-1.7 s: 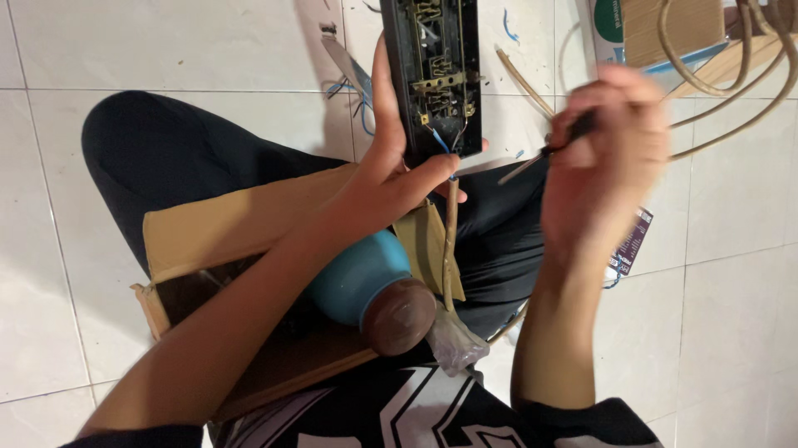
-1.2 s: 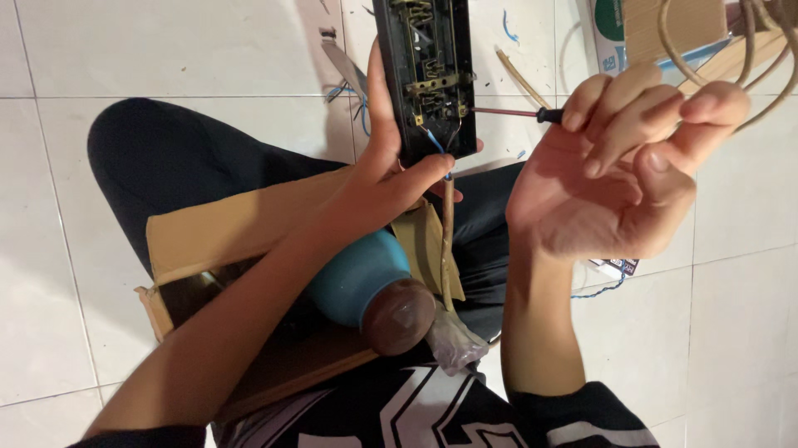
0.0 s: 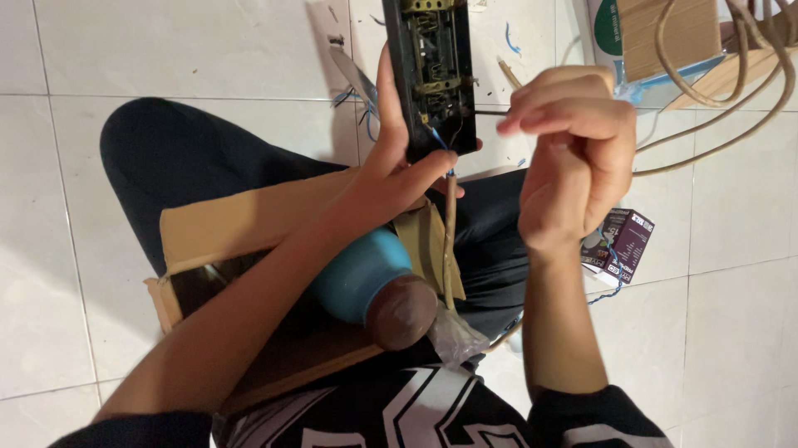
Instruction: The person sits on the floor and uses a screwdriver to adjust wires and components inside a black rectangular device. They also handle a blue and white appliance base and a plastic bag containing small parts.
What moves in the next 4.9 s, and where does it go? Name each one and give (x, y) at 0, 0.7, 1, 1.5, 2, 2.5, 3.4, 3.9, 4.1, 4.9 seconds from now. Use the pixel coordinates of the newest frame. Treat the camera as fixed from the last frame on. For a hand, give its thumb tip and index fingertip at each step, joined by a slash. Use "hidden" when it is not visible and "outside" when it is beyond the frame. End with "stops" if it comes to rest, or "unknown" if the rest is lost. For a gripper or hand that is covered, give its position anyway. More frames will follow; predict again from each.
black open power strip with cord: (431, 75) (432, 62) (433, 59) (433, 60) (436, 61) (435, 62) (437, 64) stops
black-handled screwdriver: (501, 113) (520, 119) (524, 103) (520, 110) (522, 96) (525, 89) (519, 93) (520, 101) (524, 101) (524, 110)
right hand: (557, 134)/(548, 118) (535, 116)/(540, 89) (550, 91)/(577, 26) (549, 98)/(565, 63) (557, 74)/(583, 64) (558, 71)/(595, 56) (556, 86)/(579, 67) (543, 89)/(588, 79) (558, 92)/(593, 87) (554, 100)/(594, 99)

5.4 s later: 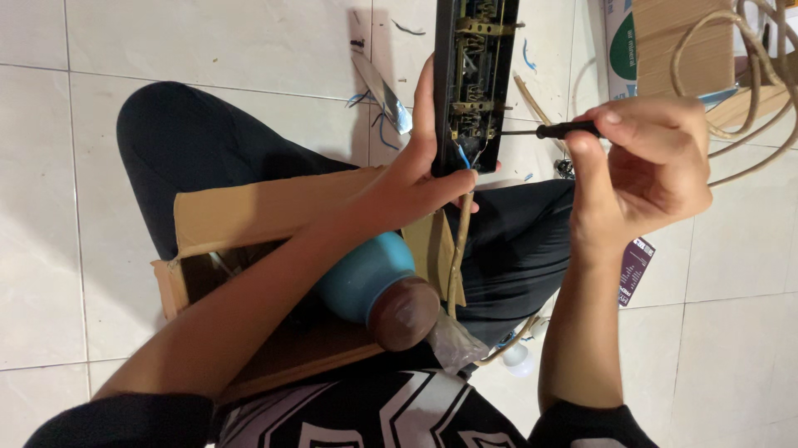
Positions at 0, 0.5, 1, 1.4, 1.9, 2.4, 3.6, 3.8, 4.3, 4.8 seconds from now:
black open power strip with cord: (474, 80) (471, 81) (464, 33) outside (508, 19) (506, 25) (503, 35) (504, 36) (508, 41) (513, 45)
black-handled screwdriver: (552, 131) (554, 130) (552, 139) (556, 155) (608, 154) (558, 162) (556, 149) (556, 150) (541, 149) (558, 159)
left hand: (468, 174)/(429, 57) (463, 176)/(425, 62) (466, 167)/(428, 50) (492, 186)/(473, 63) (480, 175)/(467, 60) (481, 173)/(465, 53) (477, 175)/(459, 52) (478, 175)/(457, 53) (481, 178)/(464, 55) (478, 177)/(468, 55)
right hand: (574, 128)/(608, 124) (580, 108)/(606, 112) (562, 168)/(569, 141) (559, 179)/(584, 175) (616, 177)/(643, 176) (562, 183)/(590, 178) (572, 162)/(585, 153) (573, 161)/(588, 154) (581, 165)/(582, 151) (543, 168)/(571, 172)

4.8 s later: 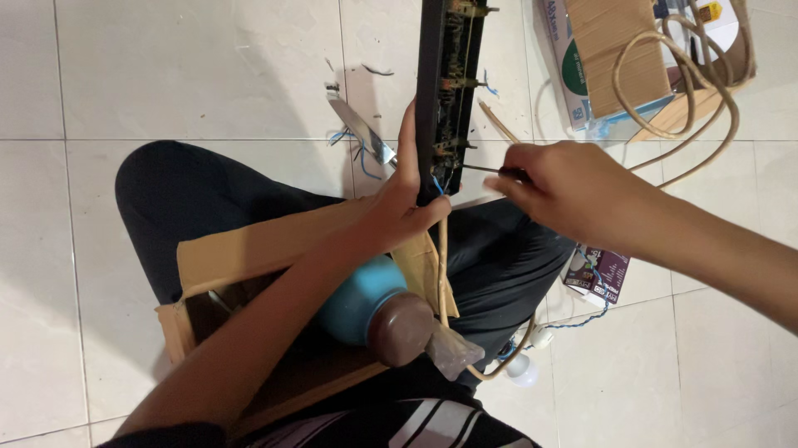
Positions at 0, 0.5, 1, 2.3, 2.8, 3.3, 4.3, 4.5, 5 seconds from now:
black open power strip with cord: (449, 82) (453, 82) (456, 86) (440, 85) (436, 89) (431, 90) (448, 95) (437, 94) (434, 93)
black-handled screwdriver: (507, 173) (486, 175) (486, 174) (479, 182) (466, 176) (497, 178) (479, 179) (496, 182) (458, 174)
left hand: (441, 199)/(411, 95) (449, 204)/(414, 104) (439, 206)/(415, 109) (444, 213)/(433, 120) (442, 205)/(425, 116) (438, 200)/(420, 111) (443, 210)/(432, 112) (442, 204)/(426, 105) (440, 200)/(422, 110)
right hand: (496, 183)/(522, 183) (509, 186)/(515, 177) (489, 169)/(500, 198) (475, 175)/(485, 201) (472, 185)/(484, 180) (471, 171)/(477, 185) (473, 185)/(476, 190) (469, 171)/(468, 191) (491, 189)/(480, 179)

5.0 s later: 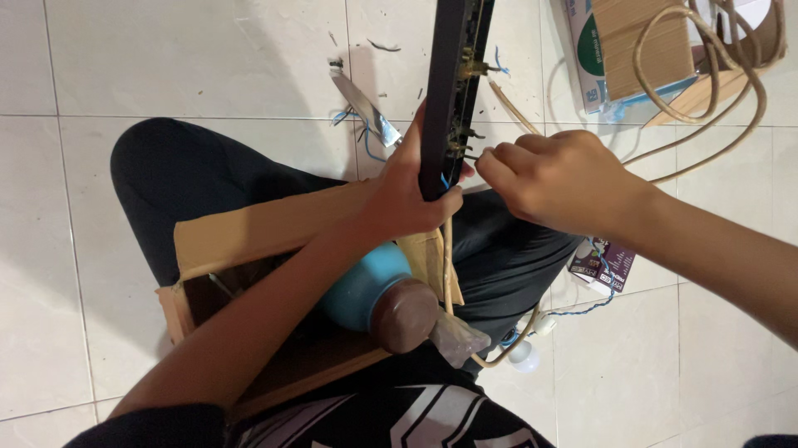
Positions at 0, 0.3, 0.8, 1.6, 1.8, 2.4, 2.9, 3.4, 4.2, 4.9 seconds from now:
black open power strip with cord: (454, 70) (453, 72) (476, 82) (467, 84) (469, 86) (466, 87) (479, 94) (470, 104) (449, 111) (417, 150)
black-handled screwdriver: (475, 158) (478, 161) (487, 167) (477, 167) (482, 166) (508, 173) (509, 178) (505, 186) (587, 222) (522, 251)
left hand: (454, 186)/(439, 88) (453, 185)/(439, 88) (445, 197)/(456, 87) (444, 195)/(444, 94) (444, 197)/(449, 96) (448, 195)/(443, 92) (447, 201)/(461, 100) (446, 206)/(455, 103) (451, 198)/(428, 108) (428, 147)/(421, 140)
right hand: (510, 176)/(499, 165) (494, 171)/(494, 168) (481, 168)/(493, 186) (489, 177)/(504, 179) (485, 160)/(489, 174) (490, 173)/(501, 177) (493, 168)/(513, 171) (488, 184)/(496, 188) (599, 167)/(604, 213) (525, 334)/(565, 314)

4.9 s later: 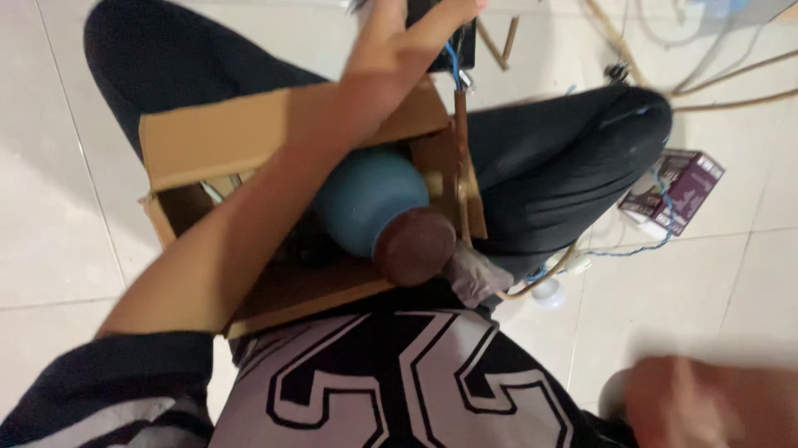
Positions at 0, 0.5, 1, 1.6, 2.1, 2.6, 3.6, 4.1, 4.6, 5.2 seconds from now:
black open power strip with cord: (449, 31) (418, 49) (379, 15) outside outside outside outside (391, 34) (386, 32) (369, 28)
black-handled screwdriver: (576, 154) (521, 178) (256, 201) (329, 159) (433, 100) (518, 36) (382, 176) (419, 173) (571, 136) hidden
blue and white appliance base: (380, 212) (380, 212) (380, 212) (380, 212) (380, 212) (380, 212) (380, 212) (379, 198) (463, 161) (511, 109)
clear plastic bag: hidden (286, 214) hidden hidden (310, 201) (316, 128) (288, 175) (378, 162) stops
left hand: (463, 20)/(456, 22) (425, 25)/(437, 35) (398, 16)/(402, 13) (411, 23)/(389, 2) (406, 64)/(414, 26) (426, 54)/outside (413, 23)/outside (397, 31)/(392, 36) (383, 20)/(384, 19) (331, 9)/(332, 20)
right hand: (564, 263)/(622, 242) (457, 222)/(507, 203) (302, 225)/(306, 213) (288, 214)/(266, 209) (342, 144)/(431, 134) (402, 41)/(507, 55) (341, 224)/(314, 171) (394, 246)/(433, 207) (532, 176)/(556, 158) (587, 145)/(539, 95)

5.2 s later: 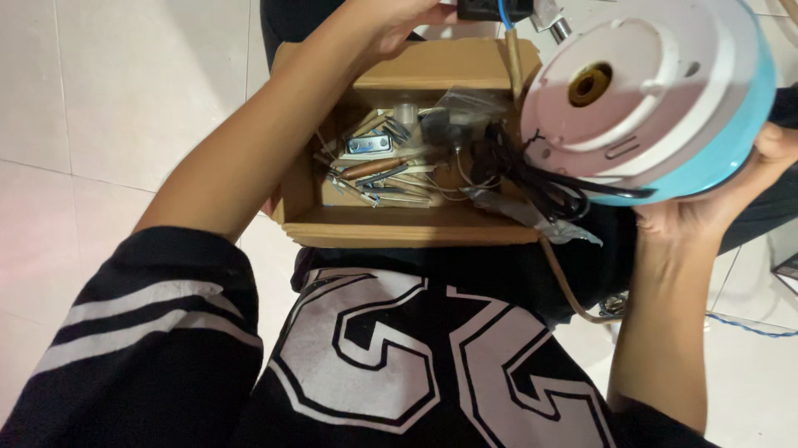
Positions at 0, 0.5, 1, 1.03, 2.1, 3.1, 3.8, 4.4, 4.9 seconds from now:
black open power strip with cord: (495, 10) (494, 39) (508, 29) stops
blue and white appliance base: (651, 102) (593, 127) (639, 133) (640, 132) (614, 114) (604, 108) (605, 108) (592, 111) (596, 103)
clear plastic bag: (468, 118) (468, 118) (468, 118) (468, 118) (458, 98) (451, 108) stops
left hand: outside/(460, 5) (491, 31)/(454, 58) (464, 94)/(467, 68) (464, 94)/(467, 68) (388, 172)/(435, 138) (406, 161)/(417, 145) (389, 161)/(397, 162) (403, 163)/(421, 164) (412, 166)/(419, 162)
right hand: (760, 142)/(694, 79) (704, 148)/(654, 134) (732, 126)/(673, 91) (732, 122)/(673, 89) (720, 122)/(668, 117) (698, 127)/(680, 113) (713, 120)/(671, 117) (707, 117)/(654, 95) (703, 112)/(651, 102)

